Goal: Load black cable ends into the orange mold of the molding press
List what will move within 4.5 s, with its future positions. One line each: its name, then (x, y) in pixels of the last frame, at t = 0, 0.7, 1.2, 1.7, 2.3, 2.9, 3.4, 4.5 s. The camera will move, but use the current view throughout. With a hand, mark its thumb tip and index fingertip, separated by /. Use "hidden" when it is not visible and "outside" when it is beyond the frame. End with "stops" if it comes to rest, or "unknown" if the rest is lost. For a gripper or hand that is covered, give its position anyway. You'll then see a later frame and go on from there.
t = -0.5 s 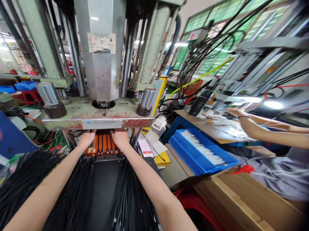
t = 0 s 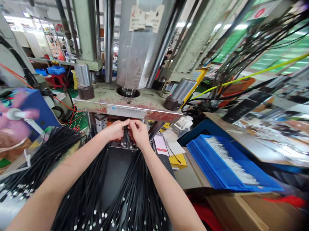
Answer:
bundle of black cables: (126, 135) (58, 163) (44, 158) hidden hidden hidden hidden hidden
pair of flat black cables: hidden hidden hidden hidden (101, 144) (123, 148) (107, 121) hidden
left hand: (131, 123)/(131, 128) (61, 158)/(73, 155) (54, 155)/(41, 150) (88, 146)/(84, 150) (105, 152)/(107, 148) (133, 136)/(124, 137) (111, 128)/(108, 121) unknown
right hand: (133, 121)/(130, 122) (189, 182)/(188, 183) (142, 163)/(149, 169) (140, 159)/(144, 162) (143, 156)/(142, 153) (118, 160)/(114, 165) (111, 123)/(111, 126) (121, 131)/(122, 130)

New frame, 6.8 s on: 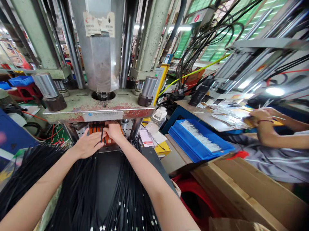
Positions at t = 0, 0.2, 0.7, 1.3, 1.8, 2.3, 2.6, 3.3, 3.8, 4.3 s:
pair of flat black cables: hidden hidden hidden (106, 155) (119, 161) (116, 129) (116, 133) (110, 137) (111, 133) (111, 133)
left hand: (103, 143)/(107, 135) (104, 127)/(105, 125) (96, 153)/(95, 151) (100, 151)/(99, 151) (121, 144)/(116, 146) (112, 129)/(109, 121) (109, 150)/(114, 142) (114, 121)/(115, 120) (82, 158)/(81, 161) (116, 147)/(116, 149)
right hand: (105, 128)/(105, 127) (106, 131)/(107, 131) (132, 148)/(137, 150) (120, 157)/(120, 162) (113, 160)/(113, 165) (110, 130)/(111, 132) (110, 131)/(109, 131) (112, 132)/(113, 130) (129, 154)/(130, 159) (117, 154)/(117, 156)

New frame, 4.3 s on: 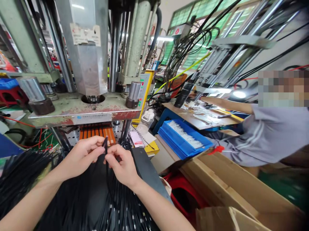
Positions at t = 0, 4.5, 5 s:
right hand: (105, 154)/(106, 157) outside/(151, 217) (114, 155)/(110, 152)

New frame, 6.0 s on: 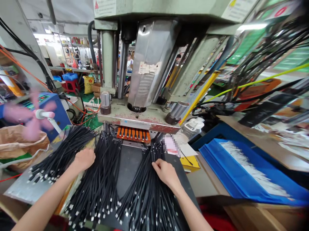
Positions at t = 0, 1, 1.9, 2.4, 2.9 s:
pair of flat black cables: hidden hidden (119, 145) (108, 158) hidden
left hand: (93, 154)/(91, 156) (101, 145)/(98, 148) (120, 134)/(117, 138) (95, 141)/(91, 144) unknown
right hand: (154, 162)/(156, 167) (139, 161)/(134, 163) (121, 168)/(126, 176) (119, 150)/(118, 149) (156, 145)/(154, 145)

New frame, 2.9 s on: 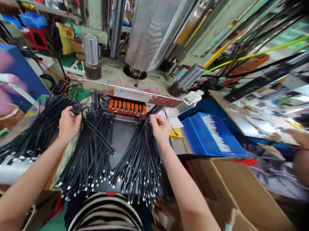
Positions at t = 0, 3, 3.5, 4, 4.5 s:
bundle of black cables: (127, 107) (127, 127) (89, 120) (39, 111) (53, 130)
pair of flat black cables: hidden (106, 147) (106, 147) (106, 147) (100, 140)

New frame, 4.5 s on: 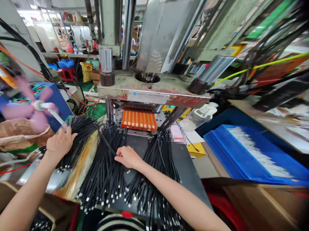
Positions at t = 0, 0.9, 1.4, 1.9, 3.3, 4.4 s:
pair of flat black cables: (110, 149) (128, 118) (129, 117) (127, 118) (127, 121) (127, 121)
pair of flat black cables: hidden hidden hidden hidden (144, 108) (134, 120)
left hand: (76, 135)/(68, 131) (126, 124)/(128, 123) (129, 124)/(130, 115) (128, 110)/(127, 108) (154, 89)/(153, 89) (140, 107)/(138, 105)
right hand: (116, 158)/(117, 159) (126, 112)/(127, 112) (130, 109)/(130, 109) (140, 118)/(142, 119) (135, 129)/(138, 133) (137, 116)/(139, 115)

